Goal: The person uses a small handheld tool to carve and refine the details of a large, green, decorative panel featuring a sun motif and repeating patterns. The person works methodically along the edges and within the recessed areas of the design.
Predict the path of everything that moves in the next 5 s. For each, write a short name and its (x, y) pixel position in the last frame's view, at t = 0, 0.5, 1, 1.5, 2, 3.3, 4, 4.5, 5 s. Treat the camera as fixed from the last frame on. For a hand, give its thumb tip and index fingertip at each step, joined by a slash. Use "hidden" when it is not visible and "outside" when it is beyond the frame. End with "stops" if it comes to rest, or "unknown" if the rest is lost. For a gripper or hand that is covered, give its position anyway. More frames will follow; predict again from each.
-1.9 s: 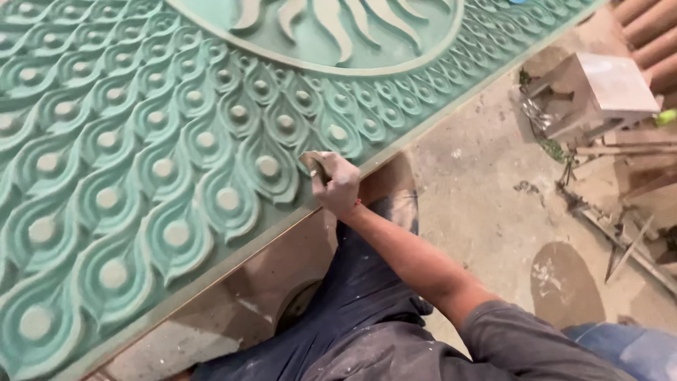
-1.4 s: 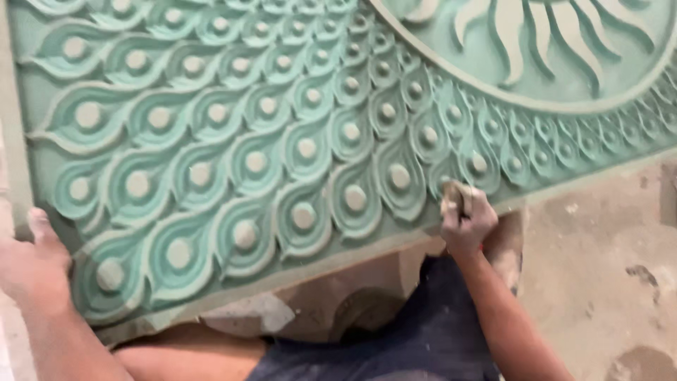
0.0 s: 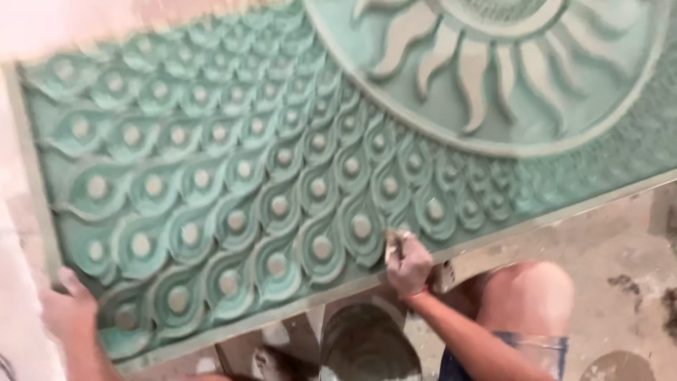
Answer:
folded sandpaper piece: (396, 243) outside outside outside outside outside outside outside outside
metal paint can with pale blue lid: (368, 344) (368, 344) (368, 344) (368, 344) (368, 344) (368, 344) (368, 344) (368, 344) (513, 324)
left hand: (65, 245)/(33, 273) (290, 271)/(258, 260) outside outside outside outside outside (663, 255)/(625, 250) (571, 304)/(553, 291)
right hand: (392, 233)/(393, 224) outside/(576, 364) outside outside outside outside outside outside outside

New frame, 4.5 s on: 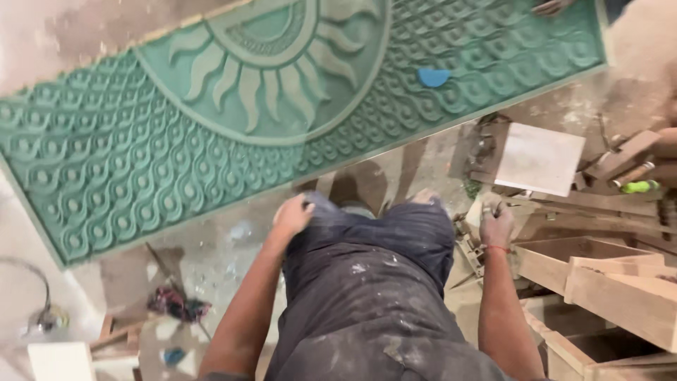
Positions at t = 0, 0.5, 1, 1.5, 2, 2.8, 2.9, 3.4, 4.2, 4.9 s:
folded sandpaper piece: (490, 205) (418, 138) (369, 174) (362, 162) (364, 164) (363, 146) (358, 143) (375, 118) (382, 125) (352, 140)
metal paint can with pale blue lid: (355, 210) (347, 219) (365, 249) hidden hidden hidden hidden hidden (346, 212) (346, 212)
left hand: (316, 204)/(309, 201) (347, 227)/(347, 220) (358, 237)/(355, 227) (361, 228)/(356, 220) (365, 216)/(359, 208) (281, 128)/(279, 130) (281, 126)/(277, 126) (293, 141)/(284, 136) (232, 122)/(231, 122) (228, 126)/(231, 129)
right hand: (486, 197)/(486, 199) (419, 134)/(419, 131) (371, 177)/(364, 170) (368, 161)/(362, 154) (370, 165)/(363, 160) (362, 145)/(364, 143) (358, 144)/(361, 141) (380, 120)/(373, 115) (378, 120)/(381, 120) (350, 138)/(351, 134)

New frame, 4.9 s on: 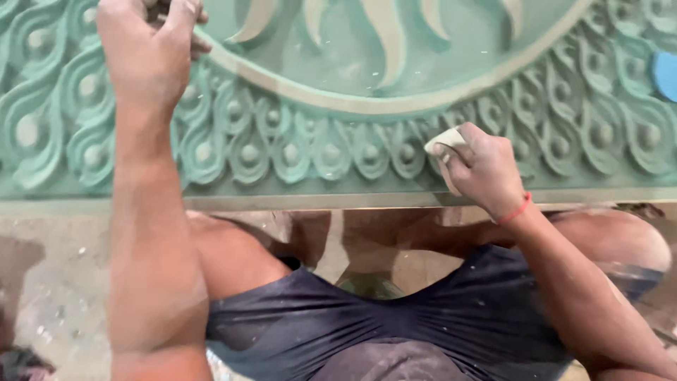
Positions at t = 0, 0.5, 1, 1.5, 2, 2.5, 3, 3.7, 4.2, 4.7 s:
folded sandpaper piece: (447, 155) (446, 151) (477, 139) (435, 144) (431, 136) (440, 142) (435, 164) (438, 150) (431, 163) (419, 135)
left hand: outside/(192, 12) outside/(43, 13) (97, 7)/(115, 22) (154, 6)/(175, 27) outside/(173, 13) (187, 6)/(205, 25) outside/(205, 2) outside/(189, 16) outside/(193, 33) outside/(209, 29)
right hand: (446, 149)/(451, 143) (438, 150)/(453, 147) (464, 136)/(470, 130) (423, 139)/(438, 144) (419, 136)/(432, 136) (429, 147)/(439, 145) (427, 158)/(434, 149) (432, 165)/(433, 157) (419, 164)/(423, 161) (408, 142)/(420, 146)

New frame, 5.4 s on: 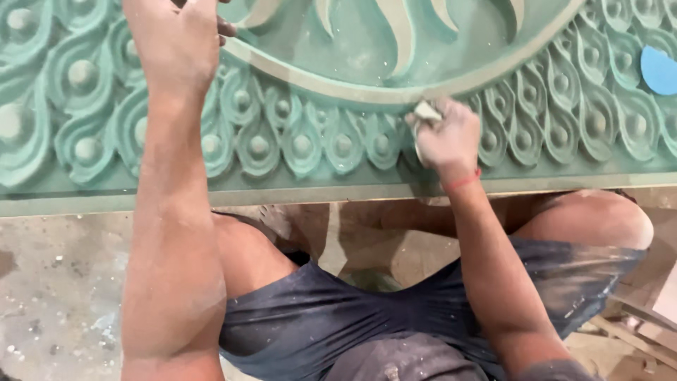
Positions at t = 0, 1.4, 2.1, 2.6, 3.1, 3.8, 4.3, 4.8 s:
folded sandpaper piece: (426, 114) (439, 125) (416, 145) (403, 148) (404, 129) (408, 126) (420, 111) (416, 123)
left hand: outside outside/(223, 15) outside outside outside outside outside outside
right hand: (413, 116)/(422, 116) (435, 129)/(441, 130) (408, 146)/(419, 151) (395, 145)/(405, 146) (406, 133)/(410, 136) (408, 132)/(413, 134) (416, 113)/(417, 107) (411, 124)/(417, 117)

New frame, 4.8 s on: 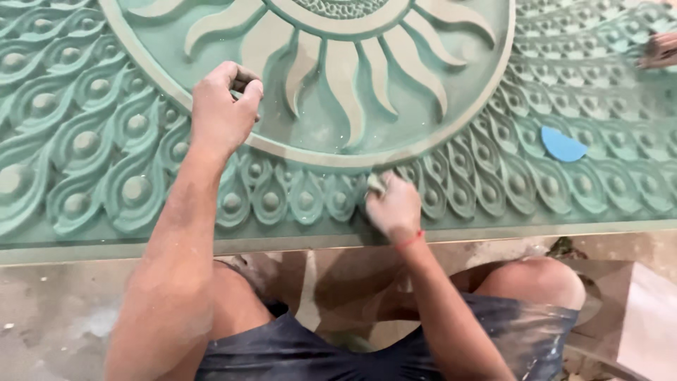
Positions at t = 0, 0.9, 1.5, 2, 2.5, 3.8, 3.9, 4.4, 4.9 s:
folded sandpaper piece: (376, 185) (432, 182) (380, 173) (384, 197) (390, 193) (402, 173) (407, 180) (414, 199) (410, 192)
left hand: (257, 82)/(255, 84) (257, 82)/(253, 87) (270, 100)/(263, 100) (264, 101)/(262, 100) (265, 98)/(262, 101) (268, 119)/(264, 119) (272, 120)/(267, 118) (270, 123)/(265, 119) (273, 136)/(267, 131)
right hand: (371, 186)/(376, 181) (422, 179)/(431, 174) (377, 178)/(380, 174) (380, 194)/(385, 195) (386, 202)/(389, 199) (395, 173)/(404, 176) (399, 182)/(407, 183) (404, 190)/(415, 194) (401, 188)/(414, 192)

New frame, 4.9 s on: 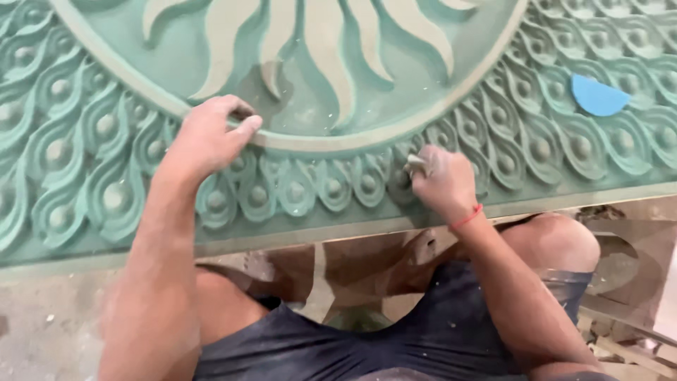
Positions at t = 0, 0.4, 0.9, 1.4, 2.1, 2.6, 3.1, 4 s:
folded sandpaper piece: (417, 165) (426, 175) (424, 171) (410, 188) (408, 185) (399, 172) (402, 167) (405, 164)
left hand: (257, 120)/(251, 114) (258, 132)/(251, 129) (257, 131)/(250, 128) (257, 134)/(251, 134) (249, 123)/(243, 119) (244, 117)/(245, 107) (247, 121)/(247, 110) (255, 130)/(255, 118)
right hand: (407, 162)/(421, 165) (413, 172)/(426, 170) (418, 177)/(429, 173) (410, 187)/(415, 186) (409, 188)/(413, 183) (390, 175)/(404, 173) (393, 172)/(402, 174) (402, 156)/(407, 158)

